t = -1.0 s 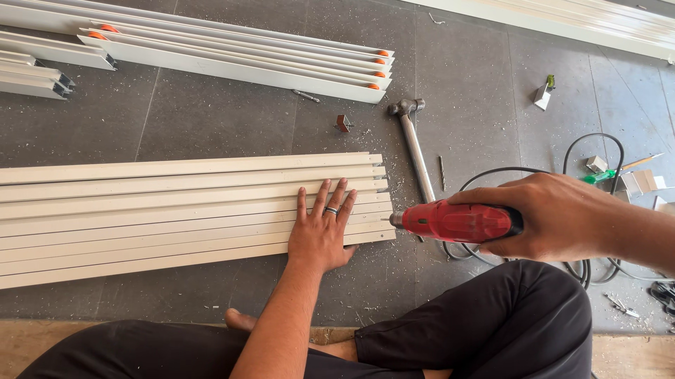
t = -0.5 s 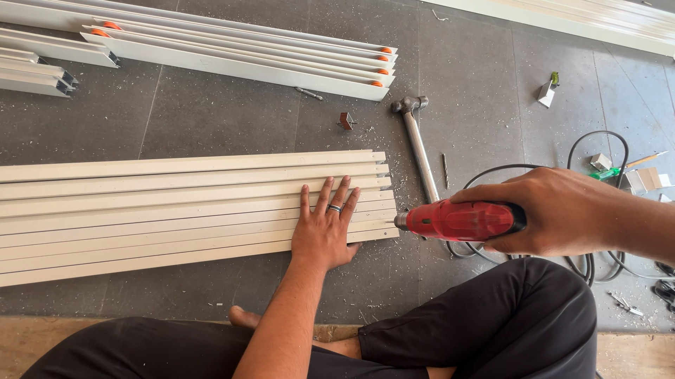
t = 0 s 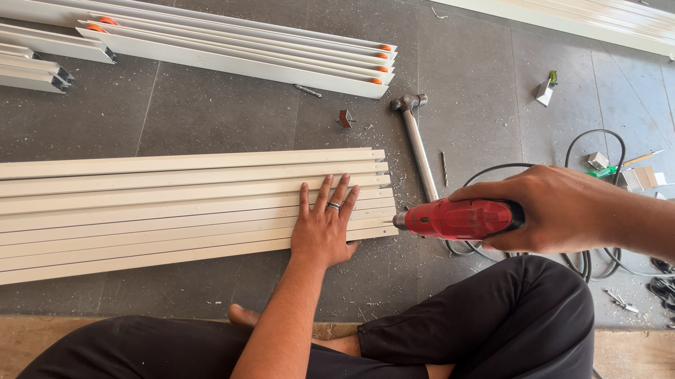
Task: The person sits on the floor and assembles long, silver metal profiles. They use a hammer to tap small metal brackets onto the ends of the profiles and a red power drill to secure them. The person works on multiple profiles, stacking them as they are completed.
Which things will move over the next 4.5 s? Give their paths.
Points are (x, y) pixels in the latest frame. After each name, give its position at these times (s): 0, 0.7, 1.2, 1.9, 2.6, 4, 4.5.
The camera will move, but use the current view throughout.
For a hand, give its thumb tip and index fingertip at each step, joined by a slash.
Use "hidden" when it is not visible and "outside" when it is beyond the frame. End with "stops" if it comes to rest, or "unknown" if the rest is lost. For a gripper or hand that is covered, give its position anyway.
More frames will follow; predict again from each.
red corded power drill: (461, 219) (453, 224) (450, 222) (432, 224) (456, 204) (445, 206) (444, 205)
right hand: (485, 248)/(450, 200) (481, 255)/(424, 216) (493, 248)/(423, 226) (458, 239)/(403, 219) (481, 232)/(451, 186) (493, 206)/(432, 206) (456, 223)/(421, 209)

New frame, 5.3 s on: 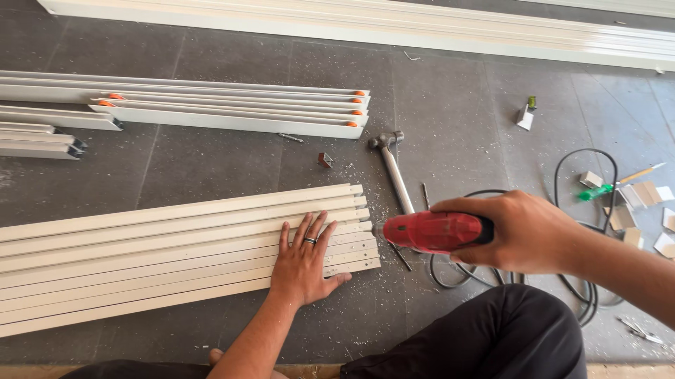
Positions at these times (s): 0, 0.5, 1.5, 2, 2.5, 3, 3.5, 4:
red corded power drill: (438, 232) (437, 229) (424, 225) (423, 224) (417, 225) (412, 238) (407, 228) (405, 225)
left hand: (349, 278)/(332, 223) (297, 194)/(278, 177) (305, 198)/(284, 191) (307, 199)/(287, 192) (308, 199)/(288, 193) (317, 207)/(287, 193) stops
right hand: (449, 262)/(430, 211) (448, 260)/(431, 208) (436, 249)/(418, 207) (435, 247)/(420, 205) (426, 246)/(417, 206) (433, 263)/(398, 221) (435, 248)/(389, 220) (448, 224)/(391, 226)

